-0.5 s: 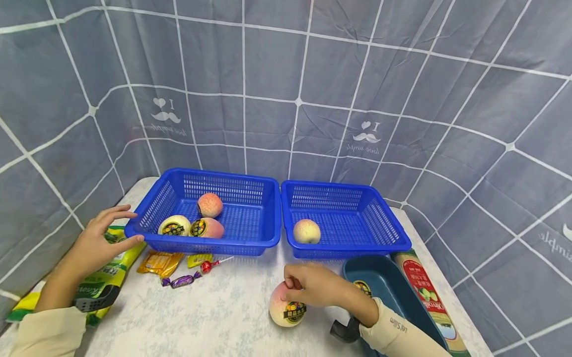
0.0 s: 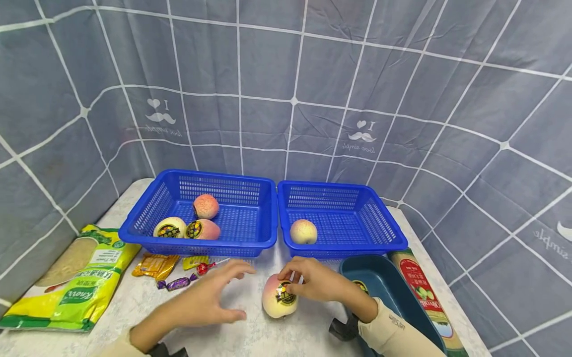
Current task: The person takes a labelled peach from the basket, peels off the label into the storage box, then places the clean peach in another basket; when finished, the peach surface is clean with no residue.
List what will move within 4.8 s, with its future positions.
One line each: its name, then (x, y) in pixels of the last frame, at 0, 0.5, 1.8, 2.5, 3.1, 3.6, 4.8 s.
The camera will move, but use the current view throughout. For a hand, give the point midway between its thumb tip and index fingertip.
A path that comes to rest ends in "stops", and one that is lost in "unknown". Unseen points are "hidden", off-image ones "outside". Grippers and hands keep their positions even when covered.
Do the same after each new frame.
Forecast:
pink and cream peach: (280, 297) (279, 297) (278, 295) (282, 285) (312, 186) (311, 200) (300, 212)
round black and gold sticker label: (286, 294) (281, 292) (365, 283) (359, 291) stops
left hand: (247, 292) (275, 297) (275, 295) (278, 282) (310, 184) (309, 198) (301, 189)
right hand: (279, 288) (281, 286) (367, 276) (368, 264) (389, 237) stops

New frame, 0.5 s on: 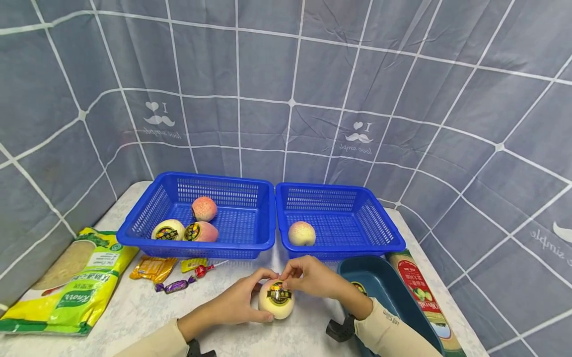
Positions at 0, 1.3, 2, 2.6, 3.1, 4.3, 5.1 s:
pink and cream peach: (277, 298) (276, 297) (280, 286) (309, 187) (309, 202) (297, 213) (297, 213)
round black and gold sticker label: (279, 294) (363, 284) (357, 293) stops
left hand: (274, 299) (274, 296) (277, 283) (308, 185) (307, 200) (299, 191) (134, 231)
right hand: (279, 287) (366, 278) (366, 265) (387, 238) (388, 240) (390, 240) (310, 174)

